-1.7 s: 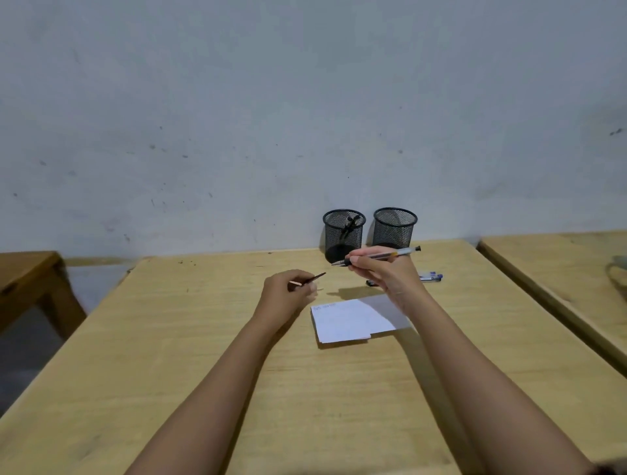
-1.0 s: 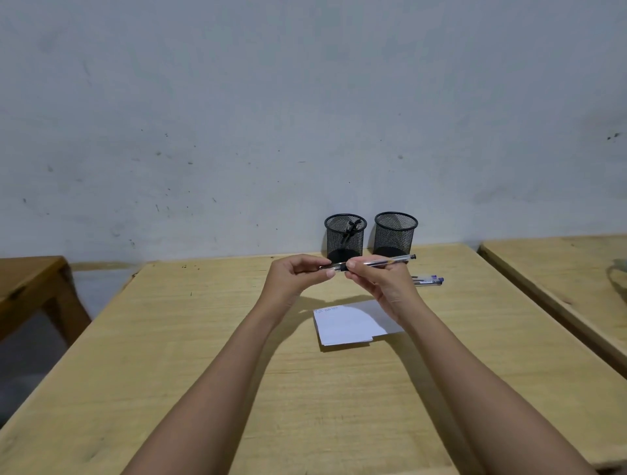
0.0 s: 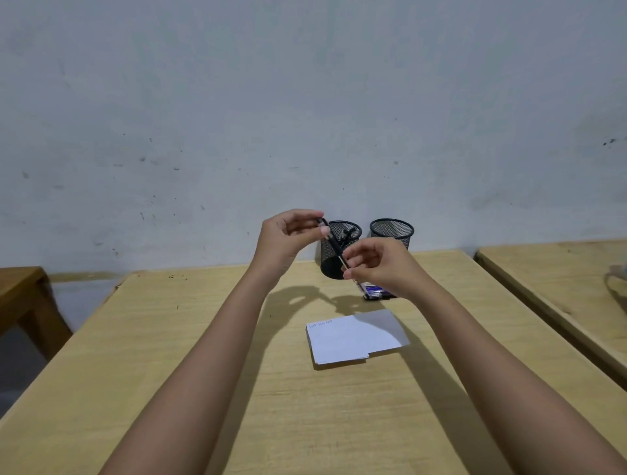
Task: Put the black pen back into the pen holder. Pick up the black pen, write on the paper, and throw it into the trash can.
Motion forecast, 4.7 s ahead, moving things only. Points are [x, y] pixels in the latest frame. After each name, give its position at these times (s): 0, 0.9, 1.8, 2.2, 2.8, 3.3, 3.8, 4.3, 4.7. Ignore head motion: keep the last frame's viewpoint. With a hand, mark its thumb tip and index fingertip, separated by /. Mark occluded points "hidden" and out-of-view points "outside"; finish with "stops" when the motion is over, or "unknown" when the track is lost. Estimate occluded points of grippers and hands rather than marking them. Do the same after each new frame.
black pen: [343, 261] [362, 218] [349, 240] stops
black pen cap: [325, 226] [379, 203] [354, 223] stops
black pen: [384, 297] [384, 297] [384, 297] [384, 297] [391, 295] [389, 296] [384, 281] [353, 273] [355, 270]
black pen cap: [372, 298] [372, 298] [372, 298] [372, 298] [366, 296] [360, 296] [353, 278] [318, 271] [321, 281]
left hand: [326, 231]/[323, 216] [345, 245]/[331, 224] [333, 259]/[316, 242] [309, 299]/[296, 282] [309, 300]/[296, 281] [310, 300]/[296, 282] [351, 279]/[353, 274] [311, 270]/[316, 264] [318, 284]/[320, 280]
right hand: [345, 277]/[344, 261] [353, 223]/[355, 219] [378, 236]/[376, 227] [390, 292]/[385, 288] [381, 296]/[378, 291] [376, 295]/[372, 293] [372, 281]/[367, 278] [363, 274]/[365, 267] [345, 268]/[346, 264]

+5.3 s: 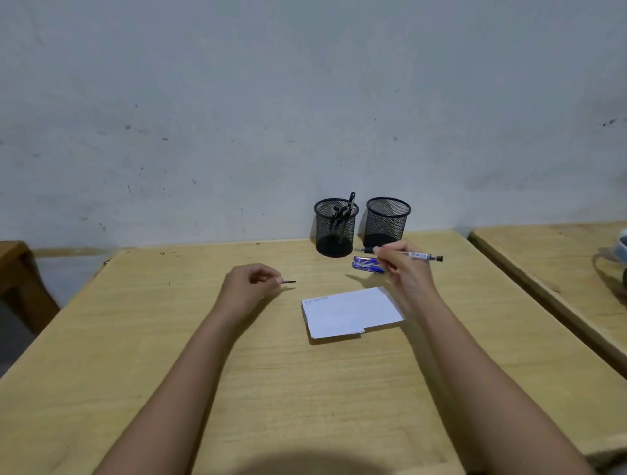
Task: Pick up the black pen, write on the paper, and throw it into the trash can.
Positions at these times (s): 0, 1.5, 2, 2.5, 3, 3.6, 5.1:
black pen: [399, 254] [356, 272] [358, 271] [359, 271] [374, 257] [405, 256] [390, 256]
black pen cap: [282, 282] [288, 287] [288, 287] [288, 287] [295, 283] [303, 278] [341, 260]
left hand: [283, 284]/[283, 283] [332, 323]/[320, 288] [332, 323]/[320, 289] [331, 323]/[319, 288] [319, 296]/[308, 270] [304, 283]/[307, 281] [342, 261]/[342, 256]
right hand: [374, 252]/[384, 252] [327, 290]/[333, 285] [329, 288]/[341, 287] [329, 288]/[339, 287] [348, 260]/[346, 252] [376, 259]/[373, 254] [363, 260]/[359, 252]

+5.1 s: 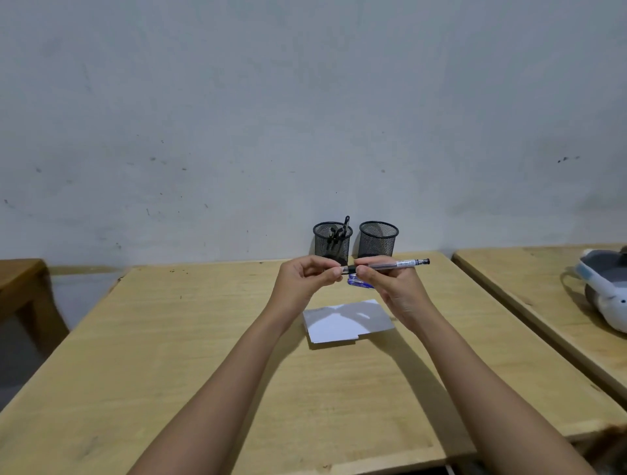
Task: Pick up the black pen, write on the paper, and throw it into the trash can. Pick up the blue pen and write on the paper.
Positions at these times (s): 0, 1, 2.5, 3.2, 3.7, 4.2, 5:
black pen: [380, 266] [586, 310] hidden hidden hidden hidden hidden
black pen cap: [339, 271] [562, 349] hidden hidden hidden hidden hidden
blue pen: [370, 286] [370, 286] [370, 286] [370, 286] [370, 286] [372, 284] [345, 255]
blue pen cap: [357, 283] [357, 283] [357, 283] [357, 283] [357, 283] [349, 281] [312, 258]
left hand: [340, 272]/[340, 268] [495, 313]/[497, 317] [587, 389]/[579, 362] [496, 318]/[479, 295] [315, 288]/[307, 276] [301, 300]/[294, 283] [305, 260]/[311, 255]
right hand: [358, 271]/[354, 264] [565, 309]/[559, 297] outside outside [424, 297]/[425, 288] [376, 286]/[371, 284] [349, 259]/[351, 252]

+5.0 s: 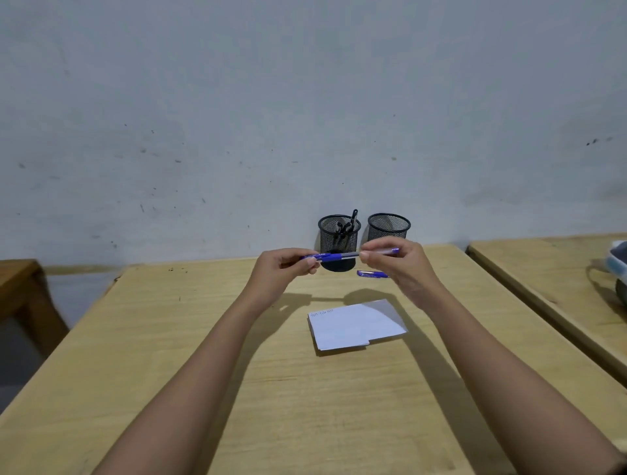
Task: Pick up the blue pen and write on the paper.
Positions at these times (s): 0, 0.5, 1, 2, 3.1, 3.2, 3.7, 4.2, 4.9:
blue pen: [355, 255] [414, 241] [391, 263] [367, 282] [361, 280] [362, 281] [362, 280] [364, 279] [373, 261]
blue pen cap: [318, 258] [261, 248] [294, 297] [298, 301] stops
left hand: [311, 260]/[318, 255] [263, 258]/[269, 256] [297, 298]/[298, 293] [332, 334]/[322, 302] [334, 333]/[322, 302] [333, 333]/[322, 302] [333, 333]/[323, 302] [333, 332]/[323, 301] [301, 298]/[295, 305]
right hand: [359, 259]/[361, 252] [396, 238]/[399, 238] [365, 264]/[374, 263] [332, 288]/[347, 285] [333, 303]/[348, 297] [333, 302]/[348, 296] [335, 302]/[350, 295] [335, 300]/[349, 294] [351, 267]/[350, 260]

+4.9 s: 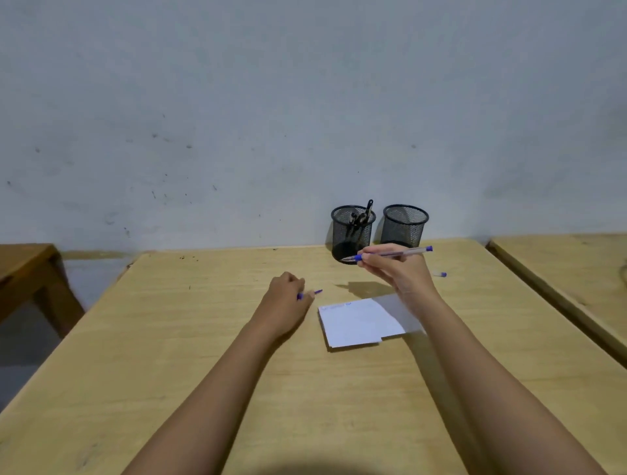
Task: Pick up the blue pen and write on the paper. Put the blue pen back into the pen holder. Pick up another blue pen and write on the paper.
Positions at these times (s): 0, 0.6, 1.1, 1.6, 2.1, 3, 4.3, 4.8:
blue pen: [388, 255] [396, 255] [410, 247] [404, 249] [459, 223] [422, 215] [413, 225] [413, 225]
blue pen cap: [309, 294] [337, 268] [354, 251] [354, 241] [469, 192] [441, 207] [430, 214] [430, 214]
blue pen cap: [378, 267] [378, 267] [378, 267] [378, 267] [378, 267] hidden [376, 261] [380, 250]
left hand: [311, 291]/[305, 298] [342, 274]/[346, 263] [357, 260]/[356, 249] [357, 245]/[357, 236] [423, 211]/[418, 207] [424, 224]/[394, 204] [370, 281]/[360, 265] [371, 249]/[378, 249]
right hand: [364, 260]/[363, 253] [369, 261]/[367, 254] [378, 250]/[378, 243] [417, 253]/[415, 246] [437, 251]/[446, 240] [419, 212]/[421, 209] [404, 265]/[395, 262] [404, 258]/[397, 254]

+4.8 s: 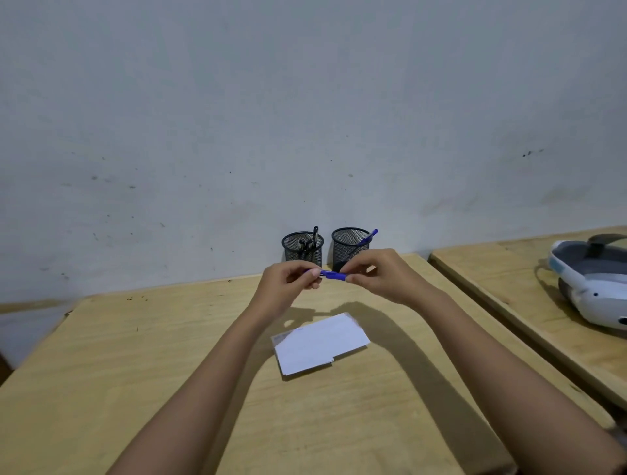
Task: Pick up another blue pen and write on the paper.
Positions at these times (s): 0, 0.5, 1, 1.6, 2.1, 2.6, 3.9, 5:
blue pen: [354, 278] [347, 270] [424, 256] [359, 280] [337, 285] [328, 295] [332, 290] [353, 270]
blue pen cap: [323, 273] [308, 272] [210, 279] [285, 308] stops
left hand: [316, 273]/[323, 272] [301, 268]/[310, 268] [210, 282]/[218, 281] [285, 305]/[285, 299] [308, 350]/[295, 317] [307, 351]/[293, 318] [307, 346]/[294, 314] [286, 303]/[280, 301]
right hand: [346, 278]/[341, 275] [337, 269]/[336, 267] [405, 250]/[406, 251] [340, 280]/[337, 279] [303, 295]/[314, 293] [304, 317]/[309, 310] [304, 312]/[317, 309] [330, 274]/[331, 270]

